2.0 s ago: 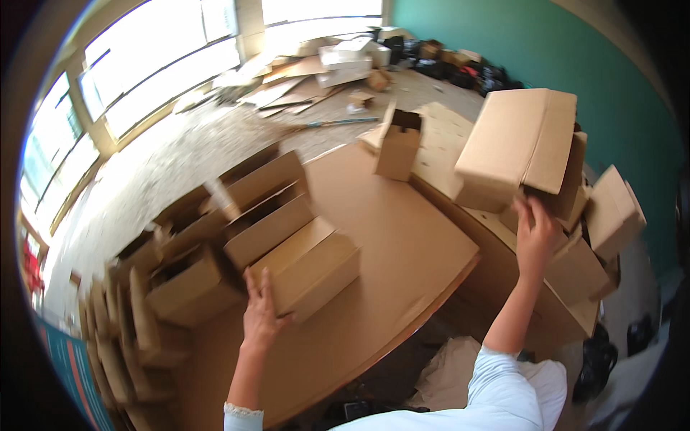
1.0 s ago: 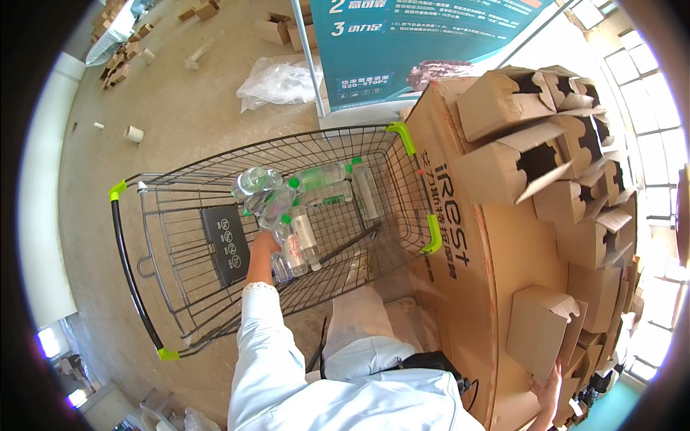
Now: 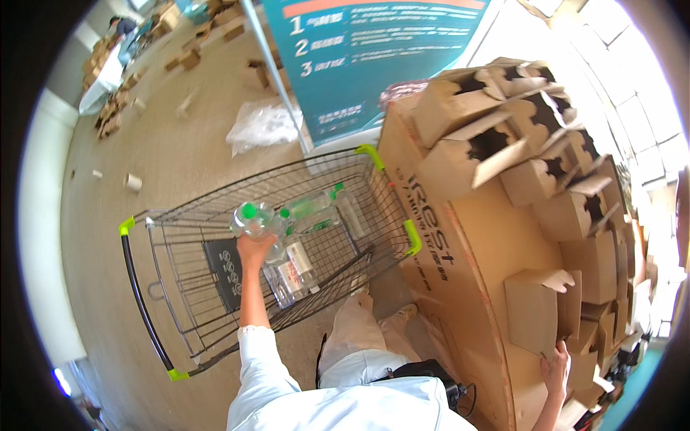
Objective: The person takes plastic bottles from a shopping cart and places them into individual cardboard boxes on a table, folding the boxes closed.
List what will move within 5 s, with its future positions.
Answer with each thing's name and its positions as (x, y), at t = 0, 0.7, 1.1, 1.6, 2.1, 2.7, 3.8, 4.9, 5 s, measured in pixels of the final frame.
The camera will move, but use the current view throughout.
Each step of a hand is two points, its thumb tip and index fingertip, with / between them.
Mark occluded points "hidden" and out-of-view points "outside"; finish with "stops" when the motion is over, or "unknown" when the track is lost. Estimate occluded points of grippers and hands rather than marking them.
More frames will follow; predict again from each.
brown cardboard box: (542, 310) (541, 328) (544, 317) (549, 319) (541, 315) (563, 296) (570, 292) (569, 285) (569, 286)
clear plastic bottle with green cap: (253, 221) (598, 320) (523, 325) (540, 314) hidden hidden hidden hidden hidden
left hand: (277, 238)/(260, 227) (585, 352)/(602, 311) (518, 316)/(528, 307) (522, 312)/(536, 276) (515, 304)/(554, 293) (544, 281)/(576, 277) (552, 265)/(582, 265) (545, 258)/(576, 257) (545, 260)/(577, 258)
right hand: (545, 359)/(546, 348) (533, 369)/(532, 369) (528, 360)/(528, 357) (522, 352)/(547, 340) (522, 343)/(552, 323) (554, 320)/(575, 311) outside outside outside

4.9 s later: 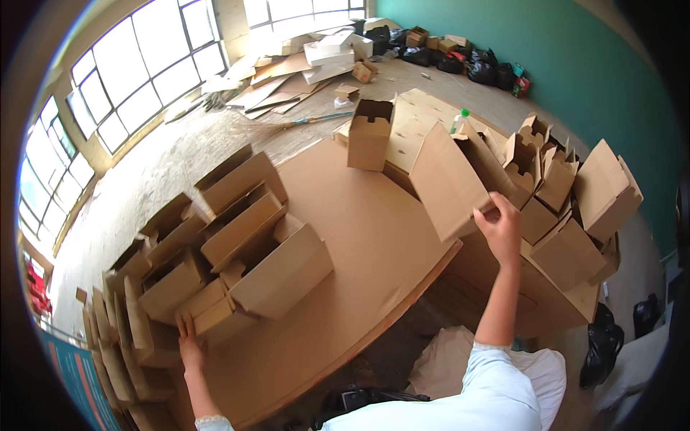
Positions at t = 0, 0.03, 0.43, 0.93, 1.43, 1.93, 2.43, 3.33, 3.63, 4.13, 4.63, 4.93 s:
brown cardboard box: (458, 178) (449, 188) (241, 382) (230, 345) (232, 335) (238, 335) (243, 362) (230, 366) (222, 373) (225, 365) (236, 367) (232, 372)
clear plastic bottle with green cap: hidden hidden hidden outside outside outside outside (239, 361) (235, 368) hidden hidden hidden
left hand: (203, 346)/(187, 313) (203, 347)/(186, 314) (209, 417)/(185, 400) outside outside outside unknown
right hand: (476, 210)/(485, 200) (475, 221)/(483, 210) (309, 394)/(298, 387) (261, 344)/(250, 340) (258, 341)/(254, 335) (276, 338)/(271, 332) (292, 357)/(286, 349) (277, 367)/(274, 360) (269, 373)/(252, 351) (258, 362)/(243, 336) (270, 367)/(238, 340) (271, 370)/(228, 351)

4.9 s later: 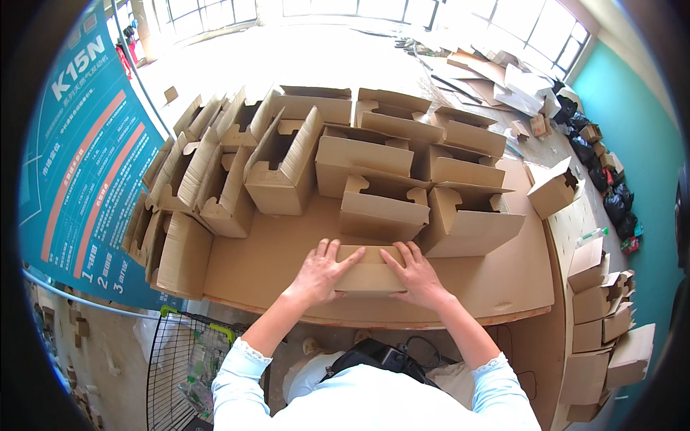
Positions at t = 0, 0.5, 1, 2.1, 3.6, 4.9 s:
brown cardboard box: (369, 270) (295, 228) (310, 224) (289, 224) hidden (299, 222)
brown cardboard box: (589, 265) (589, 265) (589, 265) (593, 262) (403, 263) (388, 280)
clear plastic bottle with green cap: hidden hidden hidden hidden (211, 388) (209, 325)
left hand: (338, 291)/(363, 247) (278, 249)/(286, 207) (276, 242)/(284, 203) (257, 240)/(248, 204) (212, 399)/(200, 398) (187, 367)/(176, 299)
right hand: (393, 292)/(382, 250) (327, 243)/(309, 203) (336, 283)/(328, 270) (586, 269)/(586, 272) (449, 280)/(438, 263) (437, 302)/(425, 290)

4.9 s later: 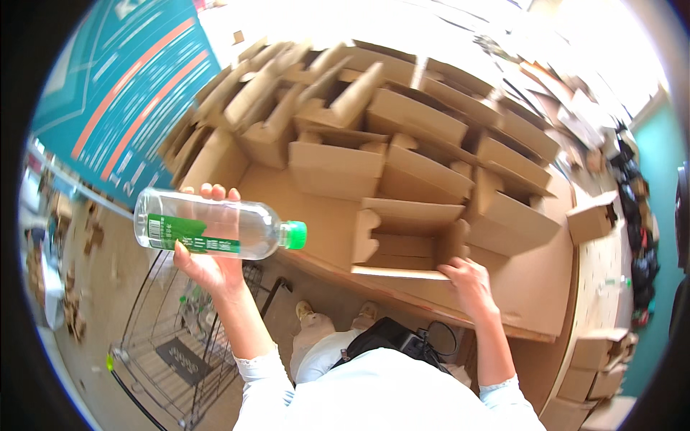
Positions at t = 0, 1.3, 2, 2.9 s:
brown cardboard box: (410, 239) (442, 216) (384, 227) (209, 134)
left hand: (174, 250)/(193, 187) (353, 246)/(347, 207) (356, 262)/(390, 212) (235, 187)/(259, 151)
right hand: (450, 286)/(443, 270) (420, 265)/(442, 231) (410, 274)/(408, 220) (266, 205)/(265, 165)

